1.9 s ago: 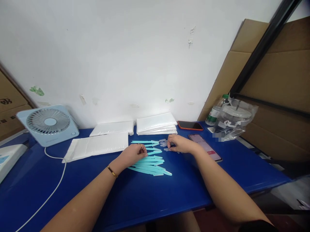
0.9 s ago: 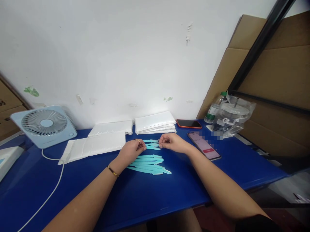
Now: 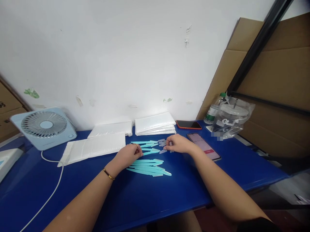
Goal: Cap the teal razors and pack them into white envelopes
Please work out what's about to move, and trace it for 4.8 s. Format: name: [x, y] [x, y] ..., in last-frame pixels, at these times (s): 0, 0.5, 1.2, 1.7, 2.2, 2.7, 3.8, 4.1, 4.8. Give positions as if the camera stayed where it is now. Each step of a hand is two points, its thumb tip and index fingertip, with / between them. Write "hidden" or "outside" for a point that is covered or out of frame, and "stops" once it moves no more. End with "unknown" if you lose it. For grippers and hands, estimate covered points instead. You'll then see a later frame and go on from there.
left hand: [143, 153]/[140, 156] [143, 151]/[140, 153] [144, 147]/[142, 149] [146, 161]/[145, 160] [144, 152]/[142, 153] [143, 150]/[141, 151] [142, 146]/[141, 149] [143, 146]/[137, 151] [144, 149]/[139, 153]
right hand: [166, 150]/[168, 148] [164, 143]/[163, 141] [156, 143]/[157, 141] [174, 152]/[172, 151] [165, 151]/[165, 149] [163, 147]/[163, 147] [165, 141]/[165, 141] [165, 139]/[164, 139] [159, 145]/[158, 146]

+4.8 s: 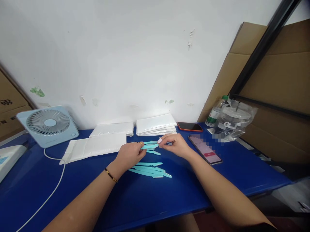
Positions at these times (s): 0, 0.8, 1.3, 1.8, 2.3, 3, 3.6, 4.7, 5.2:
left hand: [145, 149]/[139, 153] [146, 155]/[144, 158] [145, 144]/[139, 155] [147, 146]/[141, 156] [148, 163]/[148, 160] [144, 149]/[142, 151] [144, 151]/[145, 149] [141, 147]/[139, 149] [145, 169]/[146, 164]
right hand: [160, 146]/[159, 147] [168, 143]/[166, 143] [163, 144]/[160, 144] [157, 151]/[153, 151] [170, 143]/[169, 142] [165, 146]/[164, 144] [163, 138]/[163, 141] [162, 143]/[161, 142] [162, 142]/[162, 143]

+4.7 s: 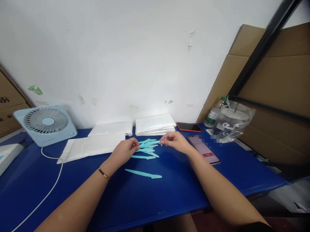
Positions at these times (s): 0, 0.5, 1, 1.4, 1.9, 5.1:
white padded envelope: [93, 146] [93, 146] [93, 146] [93, 146] [93, 146] [88, 150]
left hand: [140, 147]/[138, 148] [144, 169]/[144, 164] [139, 153]/[139, 157] [140, 153]/[140, 156] [144, 159]/[141, 143] [117, 147]/[125, 139]
right hand: [161, 143]/[160, 142] [161, 142]/[161, 143] [163, 144]/[160, 143] [159, 149]/[156, 148] [154, 163]/[150, 137] unknown

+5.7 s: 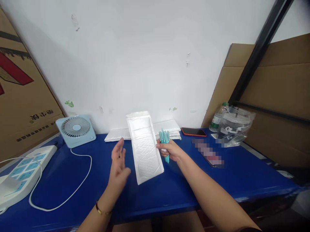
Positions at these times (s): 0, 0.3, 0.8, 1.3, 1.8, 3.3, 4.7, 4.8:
white padded envelope: [145, 148] [143, 153] [153, 169] [151, 176] [149, 174] [152, 176] [146, 166] [145, 166]
bunch of teal razors: [165, 142] [164, 144] [177, 124] [164, 134] [160, 139] hidden hidden hidden
left hand: [131, 159]/[131, 143] [127, 135]/[148, 128] [153, 145]/[163, 142] [161, 149]/[167, 153] [160, 148]/[167, 150] [157, 159]/[161, 152] [148, 193]/[150, 193] [149, 188]/[151, 189]
right hand: [157, 147]/[160, 147] [156, 153]/[159, 150] [176, 114]/[176, 120] [157, 139]/[155, 143] [163, 130]/[156, 134] [171, 226]/[162, 208] [163, 197]/[158, 185] [160, 192]/[155, 182]

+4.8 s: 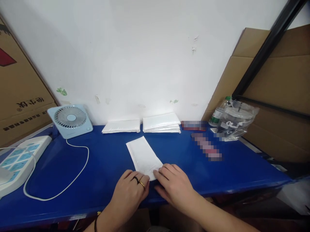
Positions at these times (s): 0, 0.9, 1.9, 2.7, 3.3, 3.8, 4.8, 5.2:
white padded envelope: [144, 159] [120, 123] [129, 120] stops
white padded envelope: [161, 120] [161, 120] [145, 149] [135, 134] [92, 125] [108, 136] [108, 143] [108, 143]
bunch of teal razors: hidden hidden hidden [163, 151] [149, 152] [146, 158] [160, 158] [160, 158]
left hand: [147, 180]/[150, 181] [116, 171]/[116, 163] [136, 143]/[136, 140] [130, 117]/[124, 109] [72, 102]/[74, 91] [129, 139]/[123, 122] [153, 140]/[151, 138] [158, 147]/[155, 150]
right hand: [158, 184]/[153, 174] [137, 119]/[139, 118] [162, 160]/[155, 151] [158, 163]/[155, 139] [151, 159]/[148, 148] [153, 164]/[149, 150] [168, 142]/[169, 140] [168, 147]/[168, 146]

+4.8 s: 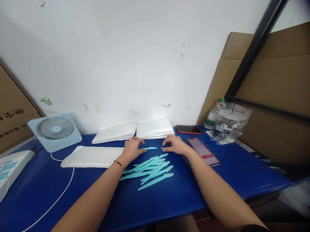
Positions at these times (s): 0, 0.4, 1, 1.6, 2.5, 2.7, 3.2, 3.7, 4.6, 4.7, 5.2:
left hand: [146, 149]/[144, 146] [151, 156]/[149, 160] [146, 161]/[143, 162] [150, 159]/[146, 158] [148, 163]/[146, 162] [143, 154]/[141, 155] [134, 168]/[134, 168] [143, 151]/[143, 150] [146, 151]/[145, 150] [147, 154]/[146, 152] [143, 155]/[143, 158]
right hand: [163, 150]/[163, 147] [162, 156]/[163, 154] [155, 158]/[156, 155] [162, 159]/[162, 156] [161, 163]/[162, 160] [163, 153]/[165, 152] [158, 154]/[159, 153] [161, 149]/[161, 148] [162, 152]/[162, 150] [163, 156]/[163, 152] [161, 153]/[163, 151]

